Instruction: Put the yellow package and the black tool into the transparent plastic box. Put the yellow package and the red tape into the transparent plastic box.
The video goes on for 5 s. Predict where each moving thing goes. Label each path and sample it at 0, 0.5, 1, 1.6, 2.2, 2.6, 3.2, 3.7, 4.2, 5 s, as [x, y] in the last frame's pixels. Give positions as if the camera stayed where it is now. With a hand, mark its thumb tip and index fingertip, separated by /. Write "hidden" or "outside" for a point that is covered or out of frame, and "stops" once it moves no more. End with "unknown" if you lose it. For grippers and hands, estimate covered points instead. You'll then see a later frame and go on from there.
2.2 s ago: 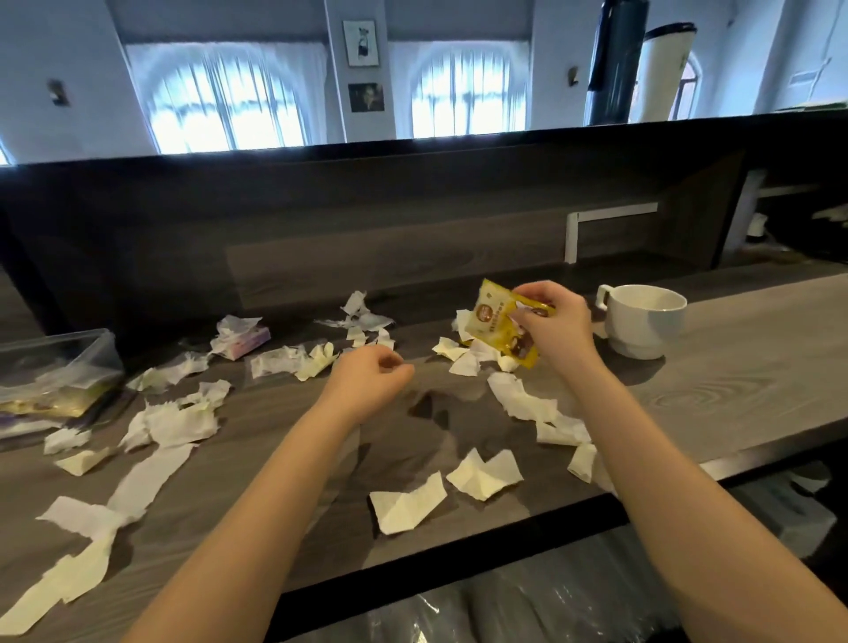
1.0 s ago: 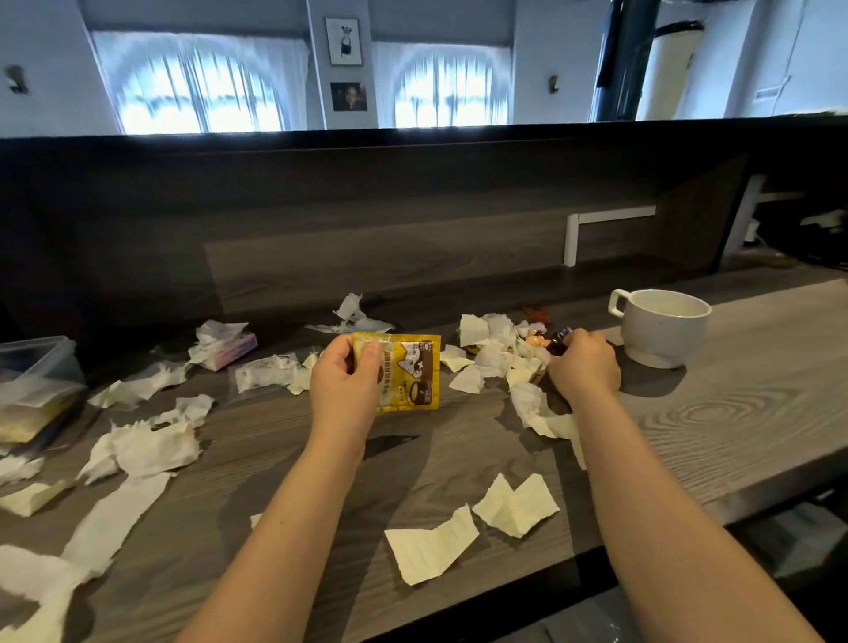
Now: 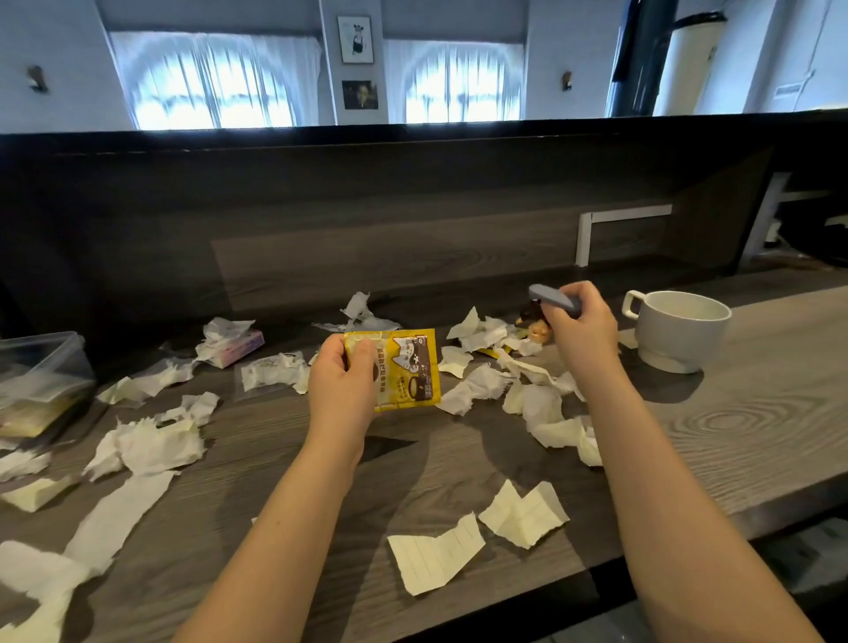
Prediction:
yellow snack packet: [396, 370] [301, 333] outside outside [5, 372] stops
black and grey tool: [549, 306] [408, 312] [79, 367] [28, 317] [39, 322] [20, 324] outside outside stops
left hand: [360, 334]/[373, 339] [263, 332]/[272, 334] outside outside outside outside outside outside outside [369, 415]/[352, 410]
right hand: [546, 299]/[552, 289] [401, 306]/[401, 303] [30, 366]/[65, 355] outside/[7, 317] outside/[16, 309] outside/[3, 315] outside outside [69, 363]/[64, 371] [498, 328]/[491, 324]

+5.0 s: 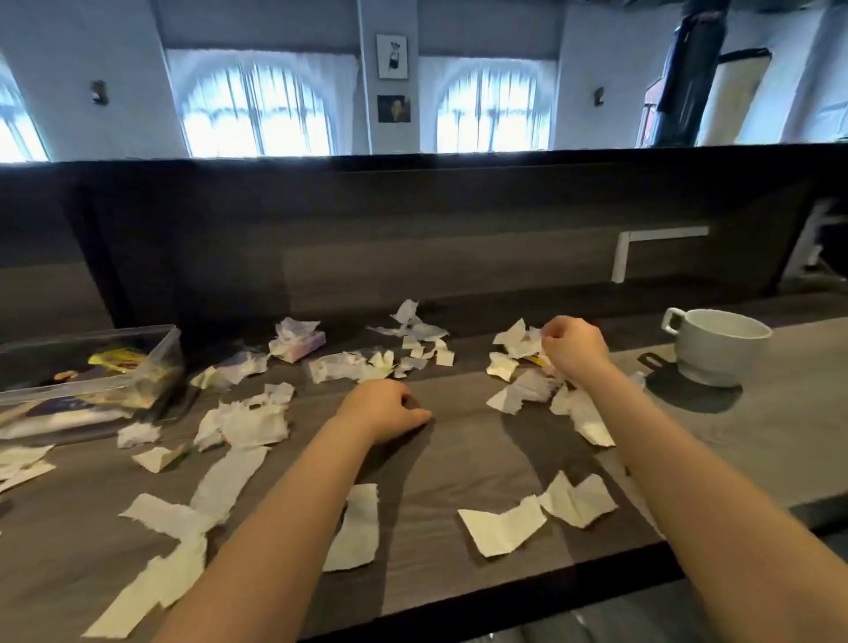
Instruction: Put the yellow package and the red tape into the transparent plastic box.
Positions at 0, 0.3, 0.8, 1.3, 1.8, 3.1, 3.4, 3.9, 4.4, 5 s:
yellow snack packet with white cat: [535, 359] [535, 359] [522, 351] [485, 285] [439, 340] [477, 327] [455, 331] [346, 346] [121, 355] [79, 352]
red correction tape dispenser: [587, 329] [587, 329] [587, 329] [587, 329] [587, 329] [546, 336] [539, 304] [422, 305] [207, 332] [109, 353]
left hand: [431, 410]/[412, 405] [444, 410]/[411, 410] [442, 407]/[408, 410] [425, 341]/[399, 314] [433, 322]/[435, 331] [475, 312]/[473, 319] [454, 315]/[448, 317] [340, 332]/[338, 324] [92, 344]/[98, 330] [42, 343]/[24, 318]
right hand: [546, 338]/[539, 334] [568, 338]/[569, 333] [527, 350]/[535, 349] [497, 278]/[507, 274] [492, 299]/[482, 297] [538, 347]/[546, 330] [519, 313]/[521, 299] [396, 309]/[401, 297] [202, 316]/[206, 321] [116, 326]/[117, 319]

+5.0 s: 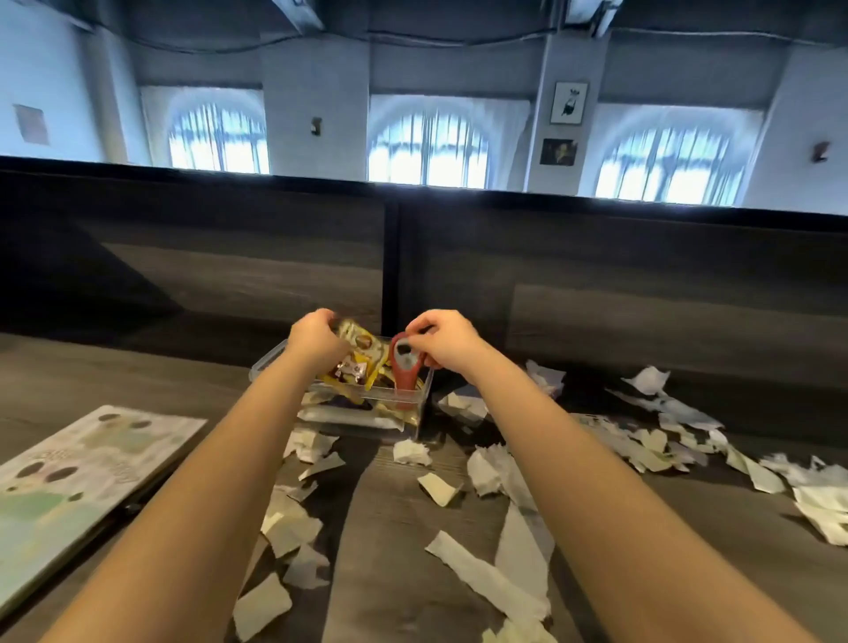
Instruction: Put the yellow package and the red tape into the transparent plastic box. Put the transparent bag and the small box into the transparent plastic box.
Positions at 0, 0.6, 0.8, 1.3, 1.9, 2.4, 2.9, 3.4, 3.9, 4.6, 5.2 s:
yellow snack packet with white cat: [358, 353] [340, 377] [333, 386] stops
red correction tape dispenser: [405, 366] [405, 390] stops
transparent zip bag with round emblem sticker: [586, 432] [586, 432] [586, 432] [586, 432] [586, 432] [580, 428] [576, 429] [525, 436] [448, 398] [436, 396] [448, 408]
crumpled white paper scrap: [534, 377] [534, 377] [534, 377] [534, 377] [534, 377] [534, 377] [534, 377] [534, 377] [534, 377] [523, 387] [589, 445]
left hand: [349, 341]/[334, 314] [375, 357]/[370, 362] [408, 355]/[402, 352] [528, 440]/[516, 435] [522, 471]/[524, 478] [505, 458]/[485, 473] [512, 448]/[483, 466] [501, 399]/[526, 449] [426, 384]/[425, 382] [412, 374]/[413, 376] [428, 385]/[436, 388]
right hand: [407, 339]/[406, 331] [425, 345]/[421, 337] [481, 353]/[475, 347] [597, 452]/[598, 415] [655, 514]/[629, 510] [581, 446]/[593, 400] [604, 437]/[597, 437] [574, 422]/[551, 416] [584, 415]/[551, 398] [525, 388]/[524, 384] [541, 389]/[548, 391]

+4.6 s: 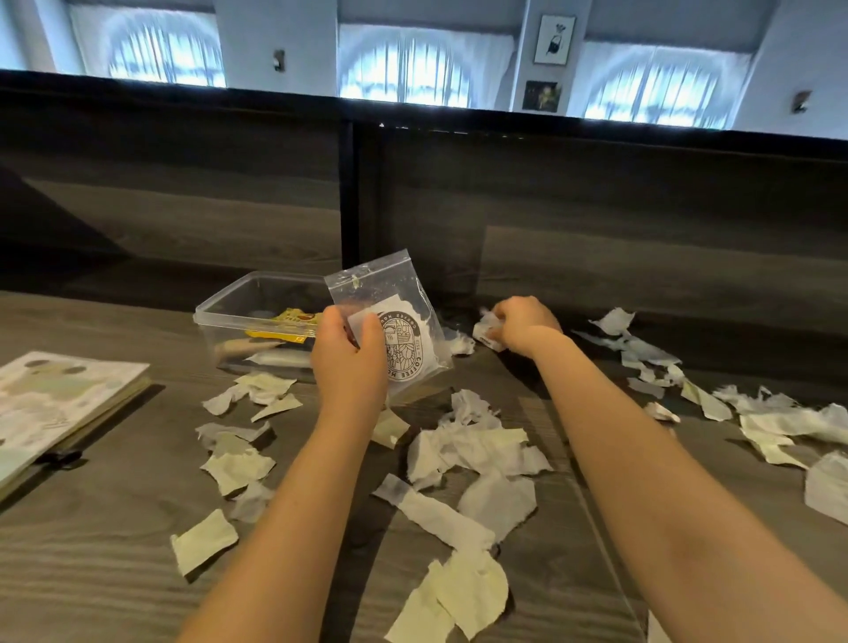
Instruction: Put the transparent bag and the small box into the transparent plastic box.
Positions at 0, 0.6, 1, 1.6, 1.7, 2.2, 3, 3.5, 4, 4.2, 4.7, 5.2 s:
transparent zip bag with round emblem sticker: [392, 331] [404, 341] [396, 340] [341, 316] [297, 302] [219, 271] [276, 276] [299, 302] [277, 307] stops
small pink and white box: [502, 333] [497, 331] [493, 326] [419, 297] [403, 287] [330, 295] [298, 305] stops
transparent bag with white label: [443, 338] [443, 338] [443, 338] [443, 338] [443, 338] [443, 338] [443, 338] [443, 338] [443, 338] [437, 333] [450, 292] [319, 302]
crumpled white paper scrap: [489, 327] [555, 380] stops
left hand: [366, 308]/[368, 311] [383, 320]/[389, 321] [368, 316]/[369, 315] [300, 311]/[303, 307] [250, 291]/[255, 287] [174, 252]/[181, 257] [252, 251]/[249, 245] [292, 291]/[284, 302] [354, 305]/[349, 313] [355, 307]/[347, 327] [352, 308]/[350, 318] [284, 314]/[281, 322]
right hand: [491, 329]/[490, 326] [505, 328]/[513, 330] [483, 343]/[499, 314] [403, 316]/[418, 278] [387, 307]/[405, 270] [323, 319]/[327, 283] [324, 287]/[318, 272] [426, 289]/[421, 288] [450, 317]/[454, 325] [427, 339]/[454, 329] [458, 273]/[463, 263] [319, 293]/[322, 292]

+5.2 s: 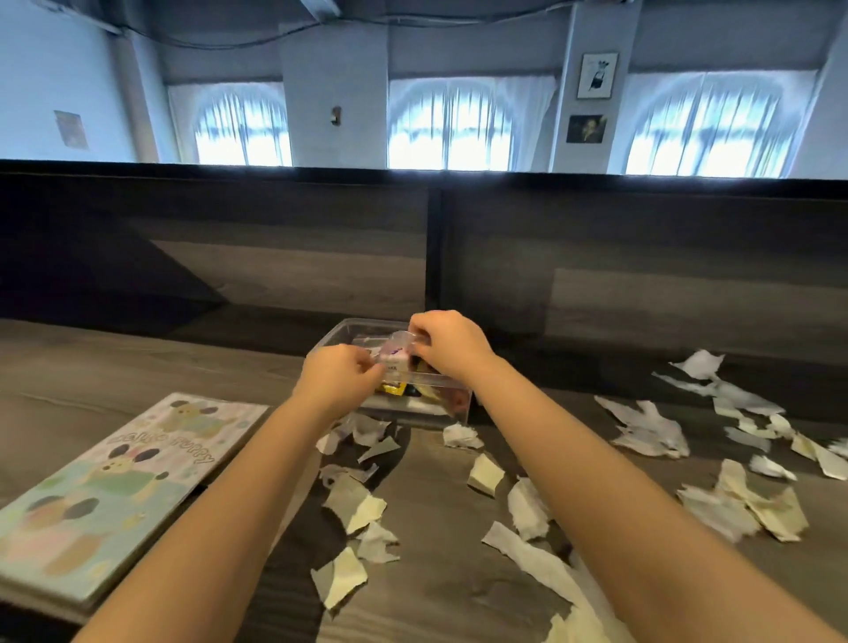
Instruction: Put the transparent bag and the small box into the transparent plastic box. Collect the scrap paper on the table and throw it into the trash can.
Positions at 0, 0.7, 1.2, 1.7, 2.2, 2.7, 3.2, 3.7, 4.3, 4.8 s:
transparent bag with white label: [405, 347] [424, 351] [435, 350] stops
bunch of torn paper scraps: hidden hidden [575, 507] [556, 537] [649, 576] [719, 585] outside outside outside [847, 544]
left hand: [384, 362]/[379, 368] [332, 367]/[333, 357] [381, 452]/[366, 416] [478, 481]/[473, 447] [447, 567]/[415, 499] [629, 566]/[589, 499] outside/[844, 591] outside/[839, 576] outside/[804, 459] [820, 471]/[791, 435]
right hand: [411, 341]/[413, 340] [415, 336]/[410, 329] [411, 515]/[413, 462] [528, 499]/[513, 473] [522, 639]/[498, 554] [766, 577]/[704, 520] outside outside outside outside

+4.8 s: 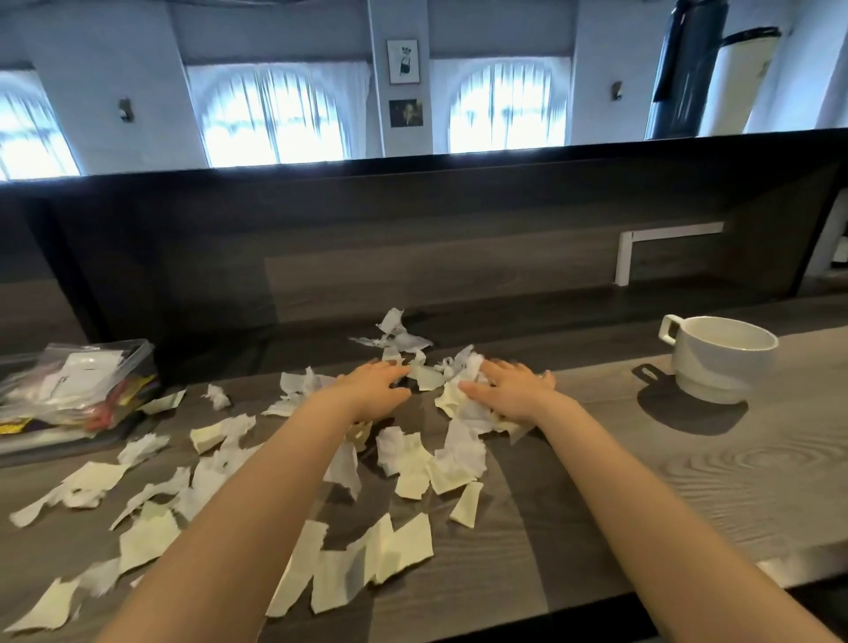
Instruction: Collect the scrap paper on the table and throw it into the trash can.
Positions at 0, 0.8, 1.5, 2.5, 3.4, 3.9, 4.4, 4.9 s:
bunch of torn paper scraps: [424, 437] [353, 455] [351, 460] [305, 441] [324, 433] stops
white paper strip: hidden hidden [223, 516] [223, 516] [239, 526] [169, 525] [147, 523] outside
folded pale yellow paper scrap: [400, 545] [400, 545] [400, 545] [400, 545] [418, 508] [449, 489] [446, 498] outside
left hand: [408, 388]/[408, 365] [256, 379]/[240, 357] [269, 395]/[275, 397] [183, 452]/[180, 430] [205, 533]/[216, 549] [119, 515]/[141, 507] [68, 515]/[78, 517] outside
right hand: [460, 383]/[476, 359] [363, 340]/[377, 320] [318, 378]/[323, 375] [291, 463]/[292, 439] [414, 525]/[394, 467] [439, 491]/[430, 451] [419, 503]/[414, 462] outside

